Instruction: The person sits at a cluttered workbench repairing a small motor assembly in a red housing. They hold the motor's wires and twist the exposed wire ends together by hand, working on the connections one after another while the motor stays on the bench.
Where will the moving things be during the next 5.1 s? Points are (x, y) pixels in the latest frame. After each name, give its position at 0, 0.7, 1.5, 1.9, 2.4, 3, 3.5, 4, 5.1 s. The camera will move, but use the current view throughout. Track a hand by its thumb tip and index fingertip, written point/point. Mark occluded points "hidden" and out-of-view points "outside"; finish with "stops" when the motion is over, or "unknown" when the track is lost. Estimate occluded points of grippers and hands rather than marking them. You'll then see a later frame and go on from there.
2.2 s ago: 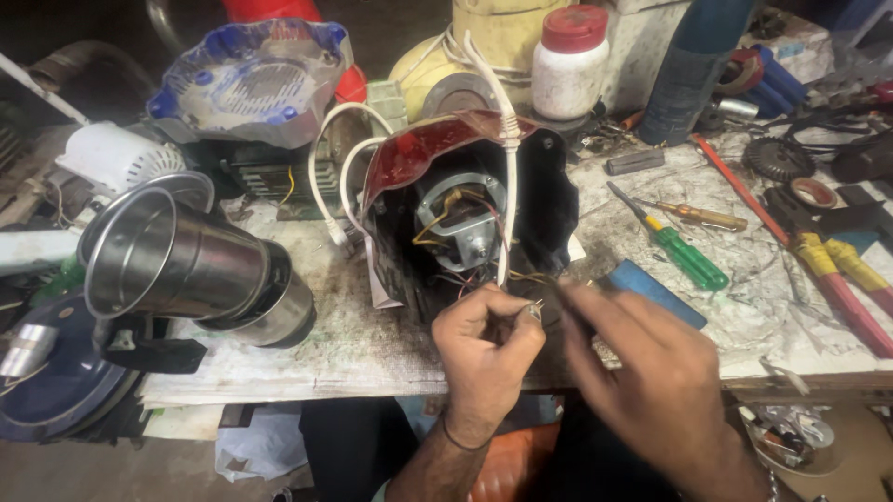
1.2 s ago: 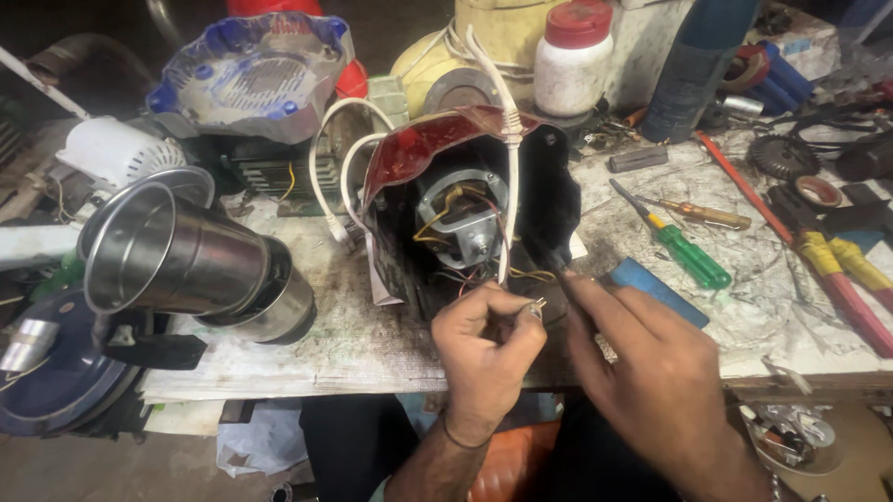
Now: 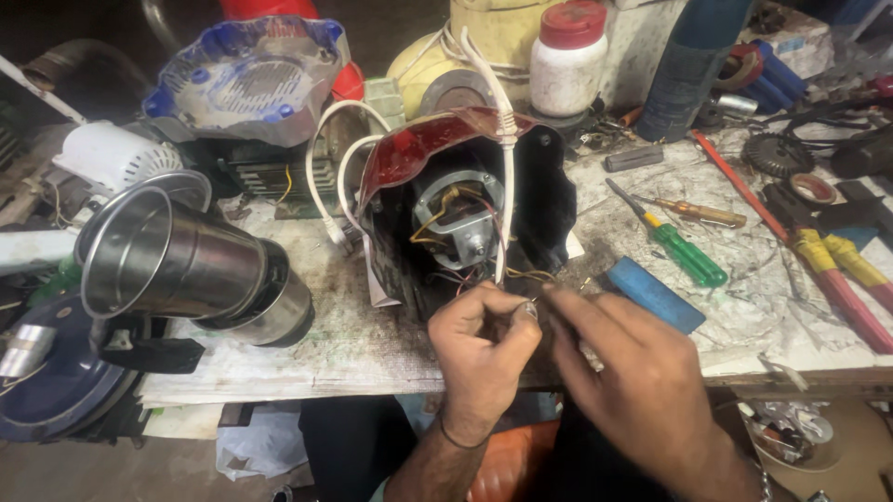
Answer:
thin dark metal file: (565, 321) (560, 319) (559, 319) (560, 291) (563, 304) (568, 287) (566, 327) (598, 291) (584, 302)
brown wire with brass terminal: (530, 303) (526, 303) (524, 299) (531, 302) (530, 304) (537, 300) (537, 306) (539, 306) (552, 299)
left hand: (528, 310)/(529, 314) (528, 310)/(527, 311) (528, 309)/(527, 314) (529, 310)/(529, 314) (526, 310)/(527, 313) (531, 308)/(532, 309) (537, 311)/(536, 306) (536, 313)/(542, 312) (543, 308)/(553, 302)
right hand: (558, 331)/(555, 286) (557, 325)/(554, 283) (557, 328)/(555, 287) (562, 325)/(562, 280) (560, 328)/(557, 285) (571, 315)/(572, 273) (566, 336)/(564, 293) (607, 315)/(607, 270) (595, 331)/(600, 269)

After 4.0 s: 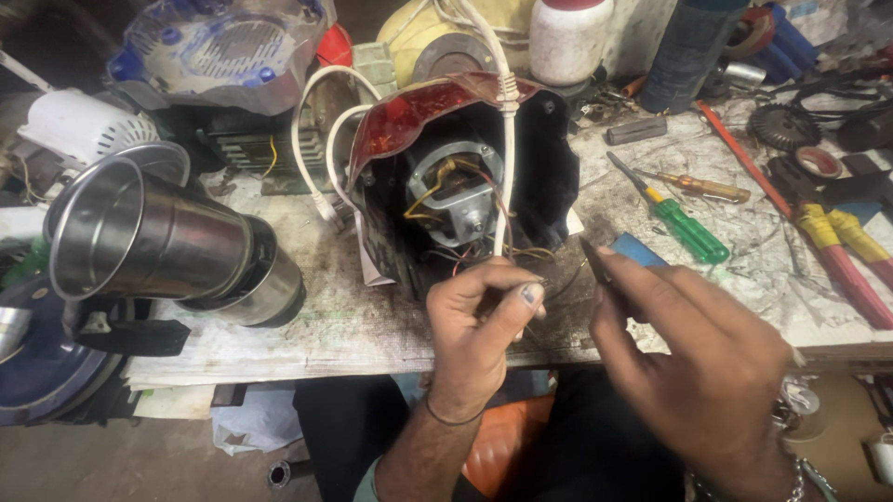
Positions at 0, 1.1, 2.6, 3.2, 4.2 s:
thin dark metal file: (600, 271) (585, 282) (623, 246) (707, 208) (671, 199)
brown wire with brass terminal: (537, 286) (551, 278) (580, 292) (561, 225) (619, 237)
left hand: (534, 293)/(541, 292) (542, 288)/(552, 281) (575, 297)/(572, 276) (501, 284)/(497, 245) (575, 321)/(578, 307)
right hand: (608, 294)/(610, 248) (596, 311)/(603, 247) (635, 313)/(609, 266) (664, 247)/(672, 230) (644, 247)/(651, 223)

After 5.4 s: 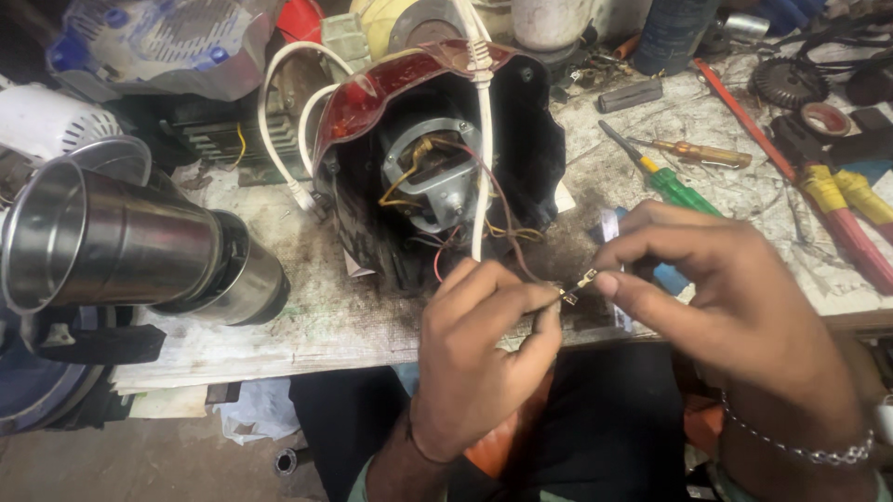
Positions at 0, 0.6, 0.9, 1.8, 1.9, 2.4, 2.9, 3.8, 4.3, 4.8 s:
thin dark metal file: (610, 230) (609, 219) (570, 259) (588, 308) (593, 311) (586, 297) (629, 284) hidden hidden hidden
brown wire with brass terminal: (567, 296) (547, 302) stops
black wire with brass terminal: (587, 278) (544, 263) (531, 265) (536, 265) (535, 265) (538, 269) (551, 259) (544, 261) (535, 256) (533, 258)
left hand: (555, 304)/(555, 290) (536, 282)/(540, 271) (528, 284)/(527, 275) (536, 283)/(533, 279) (536, 284)/(531, 277) (538, 287)/(535, 276) (549, 282)/(547, 249) (539, 281)/(537, 246) (528, 273)/(530, 241) (524, 269)/(527, 239)
right hand: (599, 291)/(588, 276) (581, 275)/(582, 247) (571, 292)/(594, 207) (565, 297)/(566, 264) (565, 299)/(569, 264) (560, 294)/(567, 270) (585, 279)/(581, 257) (568, 264)/(566, 249) (566, 256)/(558, 248) (563, 258)/(555, 250)

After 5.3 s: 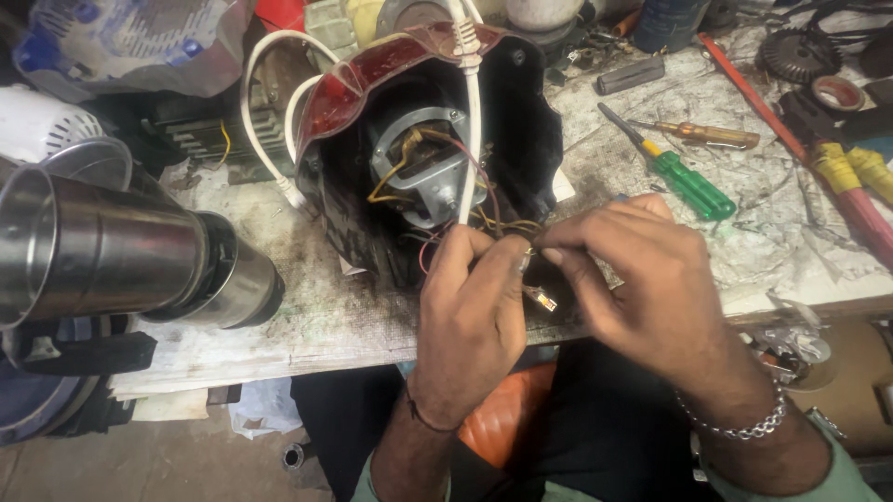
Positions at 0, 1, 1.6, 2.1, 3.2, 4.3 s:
thin dark metal file: hidden hidden (628, 230) (608, 222) (618, 234) (612, 224)
black wire with brass terminal: (530, 251) (545, 260) (554, 191) (555, 197) (562, 210) (560, 210)
left hand: (520, 264)/(522, 236) (537, 268)/(535, 245) (544, 217)/(541, 198) (550, 219)/(551, 196) (554, 229)/(559, 212) (553, 230)/(556, 216)
right hand: (557, 253)/(553, 242) (557, 258)/(543, 244) (582, 211)/(596, 177) (577, 214)/(584, 182) (580, 222)/(588, 195) (581, 229)/(582, 201)

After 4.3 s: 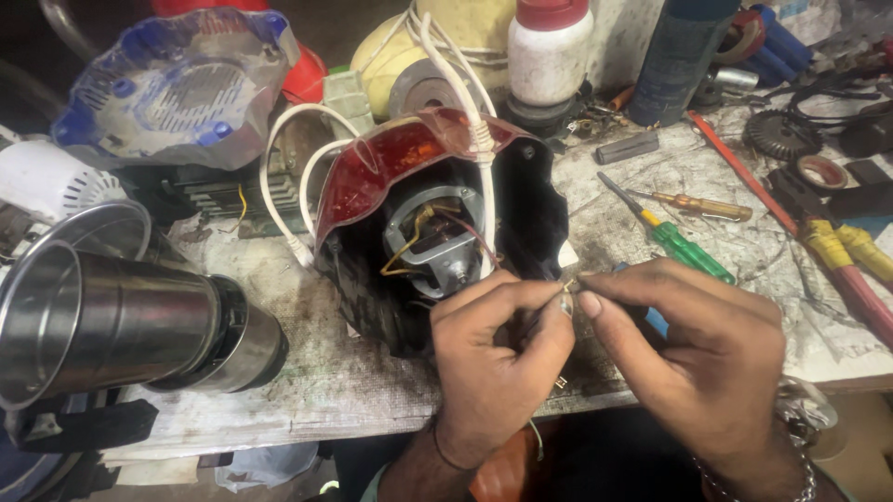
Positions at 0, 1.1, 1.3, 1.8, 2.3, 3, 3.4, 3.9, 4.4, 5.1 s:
thin dark metal file: (621, 301) (634, 311) (626, 312) (631, 321) (632, 320) (632, 317) (639, 321) (649, 315) (612, 284) (589, 293)
left hand: (562, 303)/(565, 291) (563, 304)/(564, 281) (565, 304)/(565, 286) (574, 307)/(569, 289) (575, 306)/(571, 293) (579, 306)/(574, 294) (576, 307)/(572, 294) (580, 309)/(579, 295) (575, 300)/(580, 281) (575, 313)/(568, 313)
right hand: (590, 303)/(590, 277) (595, 305)/(607, 276) (590, 303)/(608, 282) (590, 311)/(608, 291) (590, 307)/(612, 290) (594, 306)/(611, 284) (597, 301)/(616, 282) (602, 293)/(616, 270) (625, 287)/(628, 255) (597, 303)/(603, 273)

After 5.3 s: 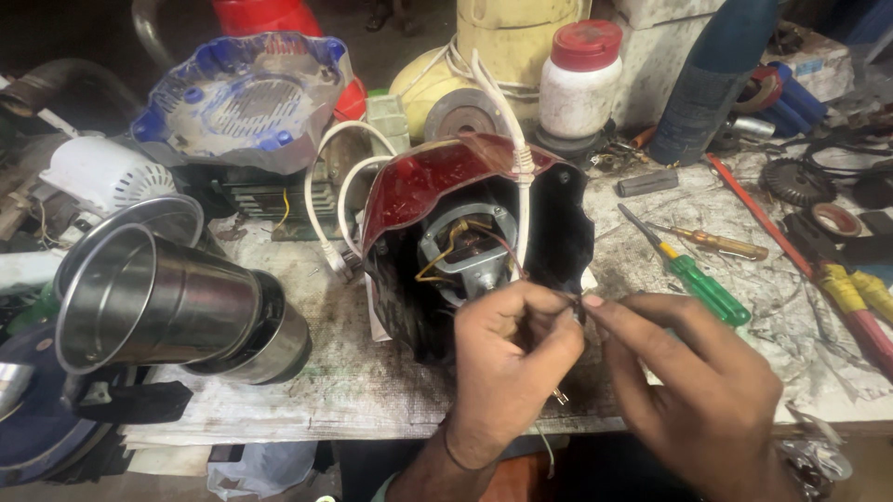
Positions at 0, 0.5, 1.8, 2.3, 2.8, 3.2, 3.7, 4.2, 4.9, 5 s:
thin dark metal file: (592, 310) (589, 308) (587, 309) (588, 305) (587, 307) (597, 298) (593, 305) (594, 307) (624, 290) (622, 294)
black wire with brass terminal: (575, 303) (582, 310) (582, 312) (585, 312) (580, 309) (590, 310) (588, 311) (595, 313) (602, 303) (602, 303)
left hand: (578, 316)/(576, 317) (584, 319)/(583, 316) (584, 324)/(583, 319) (585, 325)/(584, 320) (581, 324)/(579, 322) (588, 333)/(587, 327) (586, 333)/(585, 324) (595, 328)/(590, 322) stops
right hand: (610, 329)/(600, 293) (610, 333)/(602, 287) (607, 334)/(604, 293) (609, 332)/(606, 291) (608, 335)/(606, 291) (614, 327)/(615, 285) (611, 330)/(610, 288) (608, 332)/(609, 289) (633, 318)/(639, 277) (627, 322)/(631, 283)

